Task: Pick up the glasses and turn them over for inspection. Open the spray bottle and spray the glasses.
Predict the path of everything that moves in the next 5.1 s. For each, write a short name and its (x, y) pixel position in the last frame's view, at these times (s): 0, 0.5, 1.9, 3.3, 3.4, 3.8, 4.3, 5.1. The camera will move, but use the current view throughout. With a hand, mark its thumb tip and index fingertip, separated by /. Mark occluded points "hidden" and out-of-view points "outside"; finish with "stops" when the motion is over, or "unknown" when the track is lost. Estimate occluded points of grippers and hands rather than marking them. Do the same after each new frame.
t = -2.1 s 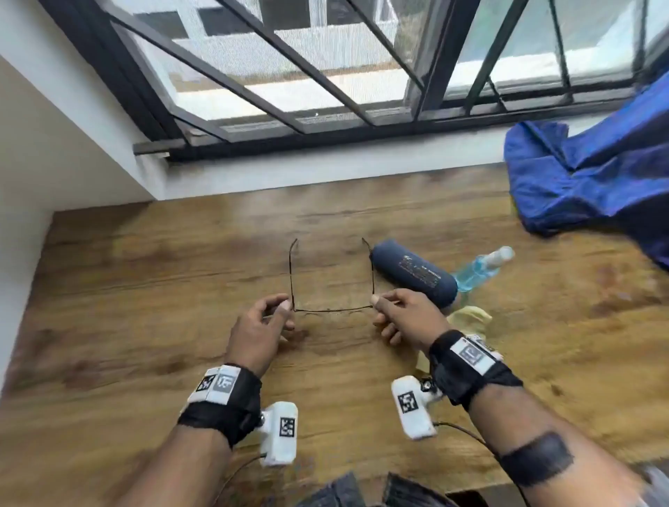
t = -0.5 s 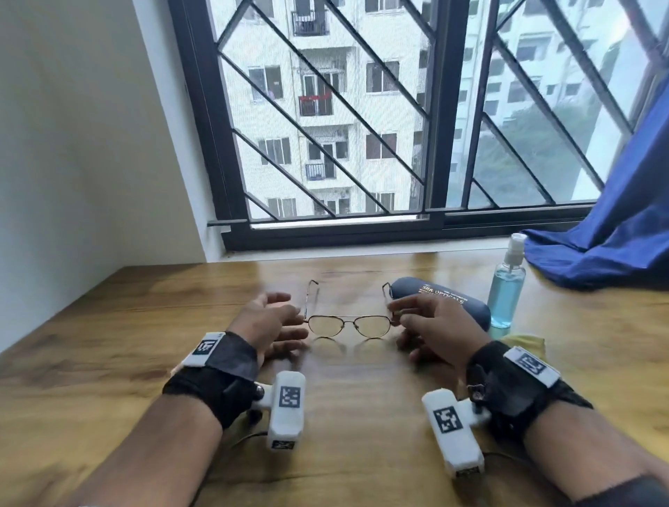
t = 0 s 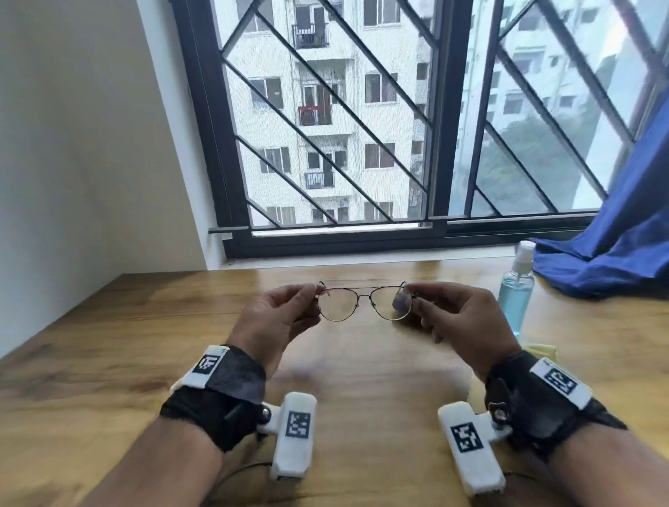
thin metal-framed glasses: (364, 299) (371, 269) (383, 267) (368, 340) (369, 345) (367, 346) (357, 349) (357, 349)
spray bottle of blue cleaner: (515, 294) (515, 294) (515, 294) (515, 294) (515, 294) (515, 294) (515, 294) (402, 334)
small clear bottle cap: (526, 250) (526, 250) (526, 250) (526, 250) (526, 250) (526, 250) (526, 250) (364, 265)
left hand: (311, 287)/(321, 289) (308, 269)/(318, 267) (323, 287)/(332, 271) (325, 325)/(325, 333) (325, 329)/(324, 336) (320, 317)/(314, 318) (340, 300)/(340, 299) (335, 271)/(357, 266)
right hand: (412, 301)/(409, 289) (427, 277)/(424, 274) (442, 273)/(436, 263) (417, 315)/(414, 313) (417, 320)/(415, 318) (418, 318)/(418, 323) (520, 249)/(561, 229) (380, 306)/(362, 326)

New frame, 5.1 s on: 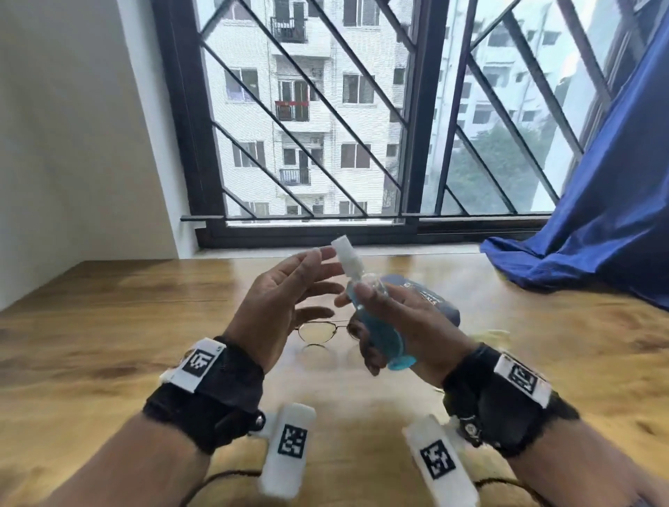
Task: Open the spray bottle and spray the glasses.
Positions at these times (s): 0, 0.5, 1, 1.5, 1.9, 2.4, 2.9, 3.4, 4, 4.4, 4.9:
thin metal-framed glasses: (337, 329) (337, 329) (337, 329) (337, 329) (337, 329) (356, 324) (352, 325) (303, 237) (337, 236) (341, 239) (320, 227)
spray bottle of blue cleaner: (376, 314) (351, 335) (359, 335) (360, 331) (402, 294) (429, 278) (425, 284) (437, 285) (459, 254) (452, 262) (446, 263)
small clear bottle cap: (343, 248) (314, 278) (270, 293) (232, 306) (208, 314) stops
left hand: (314, 253)/(335, 251) (305, 259)/(324, 259) (214, 275)/(210, 271) (218, 320)/(214, 308) (255, 263)/(249, 257) (354, 322)/(348, 314) (345, 318)/(339, 318) (294, 243)/(289, 242) (328, 245)/(325, 243) (334, 247)/(330, 244) (311, 236)/(308, 231)
right hand: (357, 287)/(339, 307) (327, 310)/(323, 333) (343, 311)/(335, 330) (344, 312)/(332, 329) (393, 259)/(385, 272) (425, 242)/(386, 250) (423, 244)/(373, 243) (430, 247)/(414, 198) (430, 240)/(451, 190) (425, 247)/(437, 201) (410, 259)/(427, 207)

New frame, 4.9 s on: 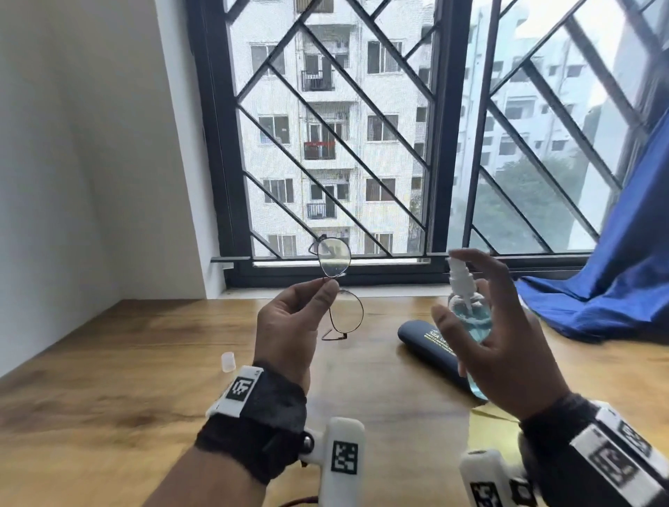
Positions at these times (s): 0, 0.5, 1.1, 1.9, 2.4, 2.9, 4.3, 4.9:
thin metal-framed glasses: (339, 283) (332, 282) (349, 276) (385, 307) (386, 292) (378, 317) (387, 331) (377, 331)
spray bottle of blue cleaner: (471, 326) (461, 335) (469, 341) (477, 337) (477, 323) (441, 341) (466, 332) (472, 327)
left hand: (331, 286)/(328, 280) (327, 281)/(324, 280) (345, 284)/(339, 280) (377, 307)/(376, 303) (366, 293)/(374, 306) (374, 323)/(374, 328) (381, 328)/(377, 331) (373, 324)/(368, 330)
right hand: (434, 313)/(449, 261) (429, 330)/(429, 277) (426, 315)/(442, 285) (428, 318)/(439, 301) (425, 315)/(446, 309) (396, 351)/(412, 340) (433, 313)/(442, 256) (445, 319)/(444, 270)

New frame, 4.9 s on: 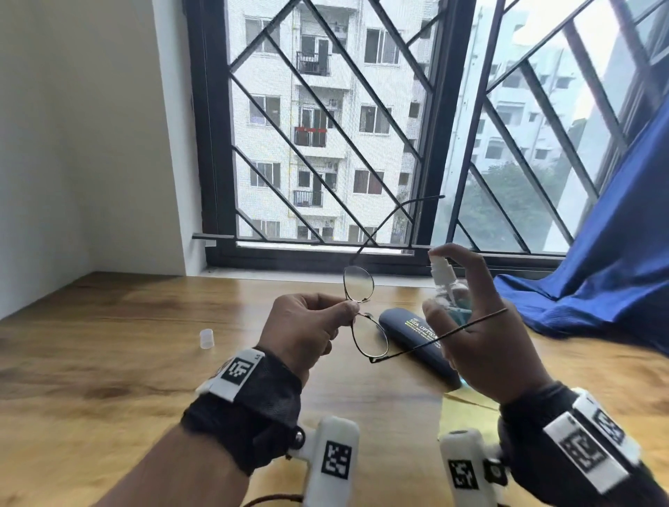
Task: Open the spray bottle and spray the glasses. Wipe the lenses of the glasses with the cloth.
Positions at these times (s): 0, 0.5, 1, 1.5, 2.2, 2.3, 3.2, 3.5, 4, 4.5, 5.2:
thin metal-framed glasses: (365, 309) (326, 284) (309, 290) (293, 337) (336, 354) stops
spray bottle of blue cleaner: (455, 314) (435, 322) (452, 318) (417, 362) (376, 378) (377, 379) (427, 376) (436, 376) (480, 334) (558, 336) (540, 332)
small clear bottle cap: (207, 338) (207, 338) (207, 338) (207, 338) (207, 338) (207, 338) (373, 311) (378, 308) (441, 266) (556, 287) (547, 294)
left hand: (357, 307)/(353, 312) (319, 283)/(316, 290) (304, 291)/(297, 295) (292, 324)/(283, 328) (231, 318)/(205, 334) (226, 339)/(213, 337) (368, 309)/(375, 298) (369, 305)/(378, 292) (382, 306)/(382, 282) (371, 309)/(380, 305) (363, 301)/(374, 303)
right hand: (429, 304)/(432, 256) (415, 319)/(412, 264) (438, 300)/(448, 243) (387, 329)/(388, 264) (376, 339)/(377, 268) (377, 340)/(379, 269) (367, 357)/(368, 289) (368, 351)/(366, 285) (424, 302)/(431, 267) (523, 325)/(531, 305) (497, 314)/(499, 318)

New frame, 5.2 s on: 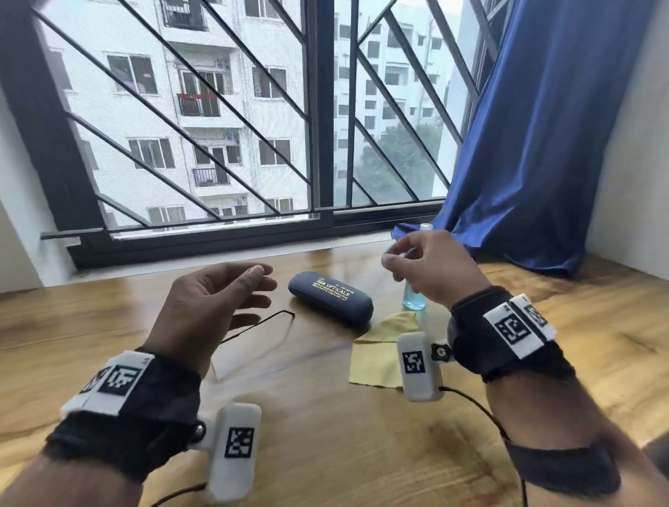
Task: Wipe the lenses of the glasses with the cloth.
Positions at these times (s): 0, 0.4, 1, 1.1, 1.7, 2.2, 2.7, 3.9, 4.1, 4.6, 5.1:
thin metal-framed glasses: (240, 332) (240, 332) (240, 332) (240, 332) (240, 332) (240, 332) (186, 315) (260, 296) (259, 292) (252, 284) (256, 289)
yellow cleaning cloth: (382, 353) (381, 364) (256, 338) (245, 319) (234, 331) (296, 294) (301, 267) (289, 288) (285, 284) (284, 269) (273, 293)
left hand: (256, 271)/(268, 271) (249, 268)/(262, 271) (295, 290)/(294, 283) (276, 285)/(277, 288) (247, 270)/(247, 284) (179, 292)/(174, 319) (184, 315)/(182, 326) (258, 290)/(261, 306) (252, 283)/(259, 299) (242, 277)/(252, 293) (252, 280)/(260, 297)
right hand: (386, 258)/(388, 261) (387, 348)/(385, 334) (290, 258)/(285, 257) (283, 254)/(275, 251) (253, 306)/(250, 313) (294, 245)/(297, 266) (318, 234)/(310, 243) (285, 271)/(284, 270) (297, 269)/(285, 272) (306, 260)/(297, 265) (291, 277)/(277, 276)

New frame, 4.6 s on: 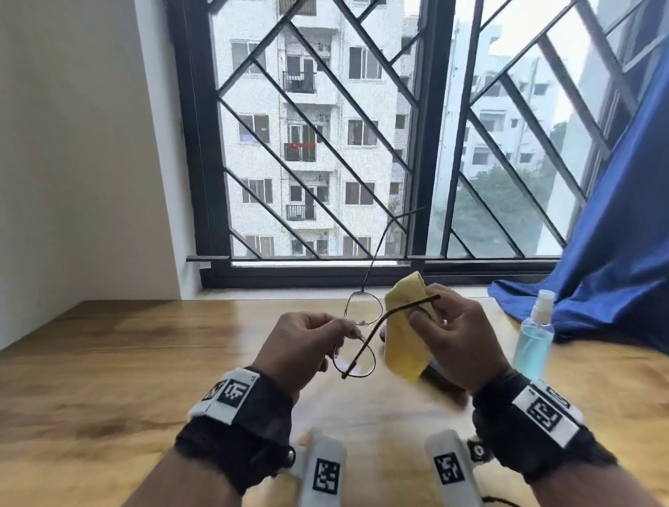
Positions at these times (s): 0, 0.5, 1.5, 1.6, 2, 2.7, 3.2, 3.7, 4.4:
thin metal-framed glasses: (360, 331) (359, 334) (365, 338) (367, 338) (376, 337) (370, 337) (368, 340) (371, 342) (362, 342)
yellow cleaning cloth: (408, 327) (395, 350) (391, 324) (384, 329) (384, 336) (381, 328) (384, 332) (381, 332) (376, 327)
left hand: (349, 322)/(356, 339) (357, 326)/(364, 344) (365, 327)/(369, 345) (365, 328)/(368, 345) (363, 328)/(366, 347) (362, 328)/(368, 347) stops
right hand: (414, 315)/(402, 318) (396, 330)/(381, 326) (393, 346)/(375, 337) (389, 351)/(372, 352) (396, 342)/(374, 336) (394, 352)/(369, 342) (398, 345)/(367, 322) (397, 357)/(364, 326) (392, 350)/(367, 344)

